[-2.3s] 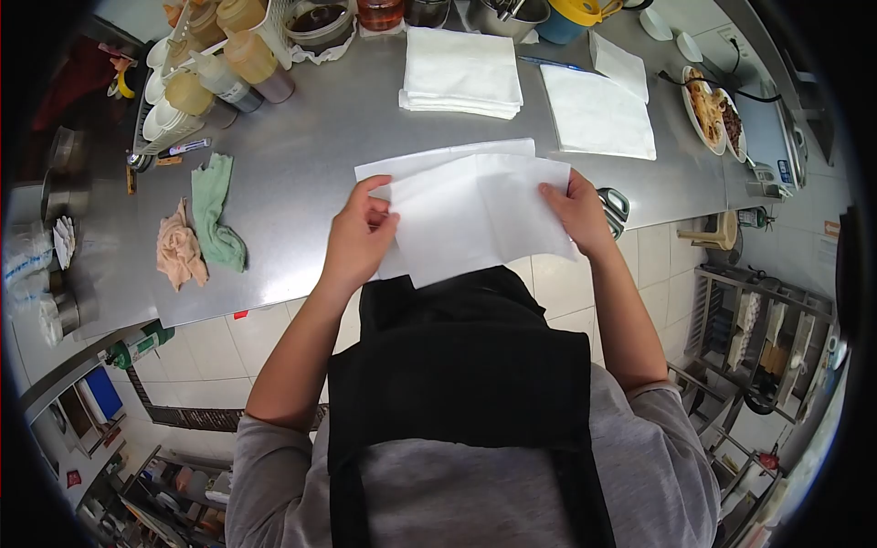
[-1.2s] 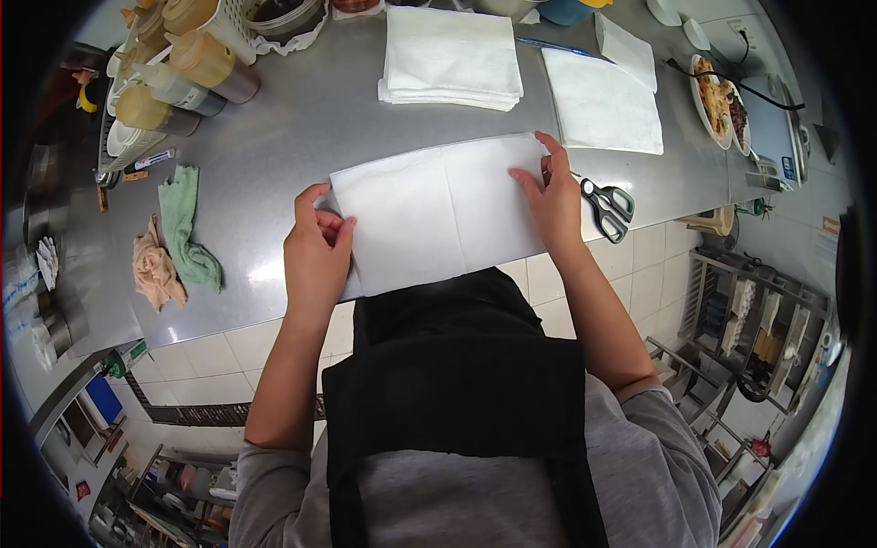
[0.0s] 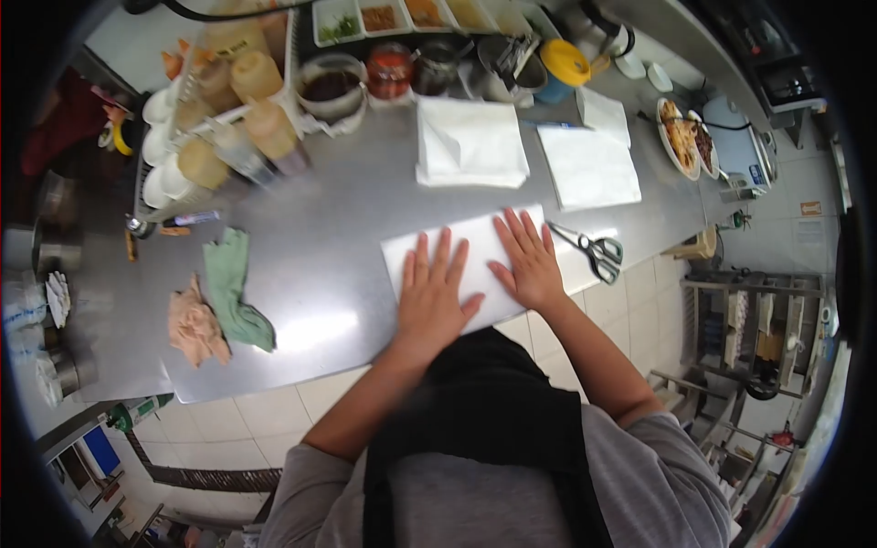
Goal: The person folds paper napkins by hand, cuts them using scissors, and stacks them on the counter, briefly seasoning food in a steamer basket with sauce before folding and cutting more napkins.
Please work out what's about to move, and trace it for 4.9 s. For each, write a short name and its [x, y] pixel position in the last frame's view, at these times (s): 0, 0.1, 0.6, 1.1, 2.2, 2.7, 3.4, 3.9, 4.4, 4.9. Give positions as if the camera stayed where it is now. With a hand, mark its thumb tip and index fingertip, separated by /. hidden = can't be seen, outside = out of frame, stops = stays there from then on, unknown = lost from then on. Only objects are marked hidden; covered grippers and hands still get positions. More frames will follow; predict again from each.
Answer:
black-handled kitchen scissors: [588, 248] [588, 248] [588, 248] [587, 247] [507, 367] [501, 352] [495, 350] [486, 343] [480, 345] [481, 366]
white paper napkins: [469, 269] [470, 268] [464, 267] [480, 290] [459, 264] [458, 264] [458, 265] [457, 277] [450, 291] [452, 321]
left hand: [480, 296]/[465, 244] [479, 296]/[465, 243] [496, 329]/[501, 280] [476, 330]/[500, 298] [458, 306]/[464, 299] [457, 309]/[464, 303] [459, 310]/[466, 305] [460, 319]/[465, 314] [454, 337]/[460, 331] [435, 294]/[416, 255]
right hand: [491, 264]/[500, 219] [491, 263]/[499, 219] [502, 260]/[504, 220] [618, 272]/[618, 250] [520, 382]/[504, 392] [508, 368]/[498, 380] [500, 368]/[493, 377] [493, 364]/[487, 372] [480, 363]/[480, 375] [486, 388]/[489, 393]

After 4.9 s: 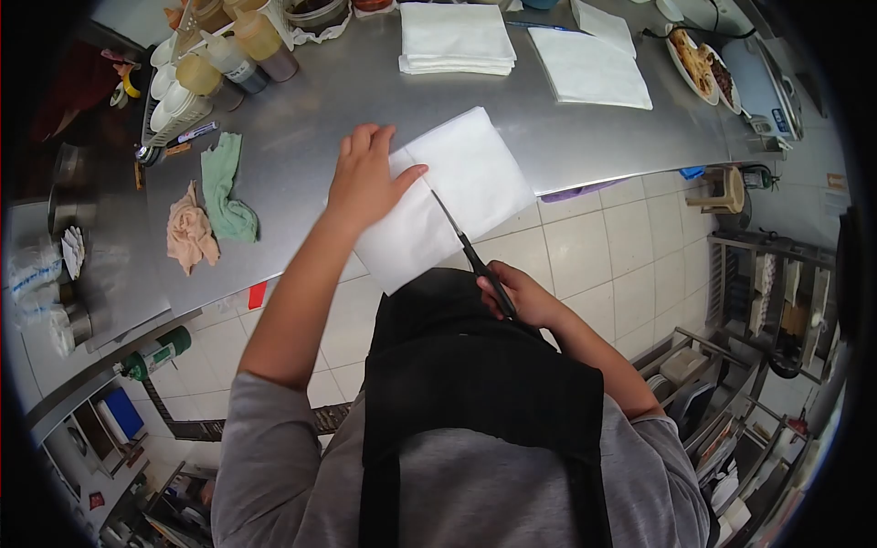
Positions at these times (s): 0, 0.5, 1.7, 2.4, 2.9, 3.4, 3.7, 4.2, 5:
black-handled kitchen scissors: [474, 258] [493, 266] [631, 322] [638, 341] [647, 349] [639, 344] [633, 345] [574, 289] [493, 123]
white paper napkins: [436, 200] [445, 198] [679, 250] [677, 308] [679, 315] [673, 314] [665, 310] [481, 257] [382, 281]
white paper napkin half: hidden hidden hidden hidden hidden hidden hidden [627, 137] [511, 122]
left hand: [416, 170]/[395, 131] [432, 166]/[440, 136] [642, 256]/[693, 222] [653, 320]/[717, 267] [653, 335]/[723, 276] [652, 333]/[715, 274] [648, 325]/[701, 273] [503, 209]/[592, 125] [365, 182]/[439, 103]
right hand: [476, 278]/[483, 291] [495, 289]/[497, 298] [609, 355]/[601, 344] [608, 371]/[609, 358] [614, 377]/[618, 364] [609, 373]/[614, 359] [603, 375]/[612, 359] [573, 315]/[583, 297] [557, 141]/[550, 110]

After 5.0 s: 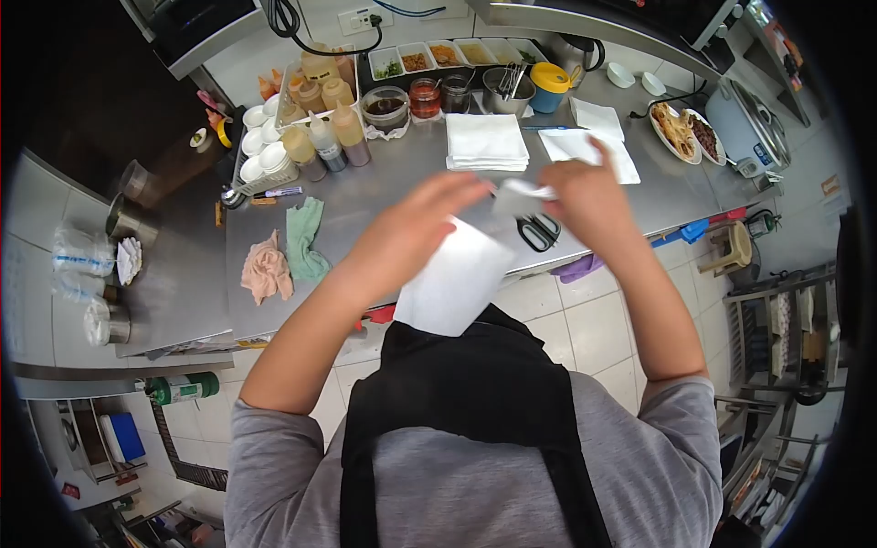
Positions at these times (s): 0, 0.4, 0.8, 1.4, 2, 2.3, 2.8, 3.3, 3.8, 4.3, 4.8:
white paper napkins: [452, 277] [420, 257] [382, 278] [473, 251] [425, 233] [436, 240] [438, 239] [447, 231] [489, 139] stops
white paper napkin half: [522, 197] [540, 196] [391, 206] [495, 111] hidden hidden hidden hidden hidden hidden hidden
left hand: [444, 224]/[486, 180] [373, 237]/[365, 203] [367, 251]/[368, 232] [414, 220]/[427, 213] [397, 223]/[389, 199] [398, 222]/[393, 203] [395, 217]/[391, 202] [422, 219]/[423, 201] [456, 115]/[460, 113] [442, 120]/[437, 117] unknown
right hand: [550, 207]/[543, 187] [554, 210]/[560, 190] [409, 172]/[400, 174] [517, 83]/[524, 79] [435, 209]/[435, 207] [451, 222]/[457, 216] [454, 223]/[465, 217] [464, 218]/[473, 203] [516, 123]/[518, 126] [515, 126]/[523, 119] [558, 194]/[573, 171]

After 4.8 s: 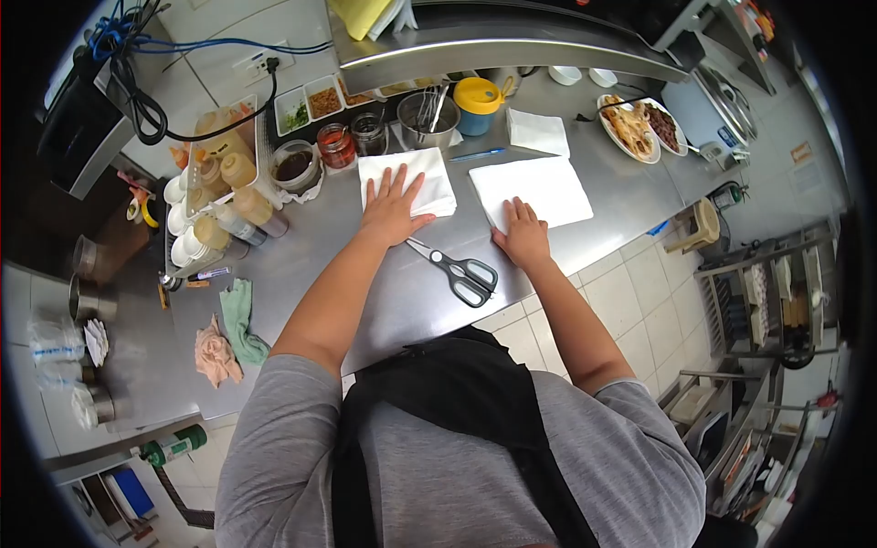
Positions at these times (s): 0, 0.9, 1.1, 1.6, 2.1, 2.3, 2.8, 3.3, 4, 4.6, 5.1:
black-handled kitchen scissors: [452, 269] [460, 319] [459, 323] [471, 315] [473, 382] [455, 384] [405, 369] [397, 362] [385, 354] [384, 350] [393, 356]
white paper napkins: [532, 193] [480, 243] [427, 266] [353, 287] [365, 319] [351, 289] [349, 294] [348, 297] [348, 301] [352, 307] [352, 314]
right hand: [494, 232]/[510, 202] [477, 326]/[471, 303] [487, 320]/[469, 299] [494, 328]/[478, 305] [486, 404]/[474, 391] [456, 407]/[449, 389] [392, 380]/[402, 380] [383, 377]/[394, 373] [371, 368]/[384, 371] [370, 365]/[382, 364] [379, 372]/[390, 368]

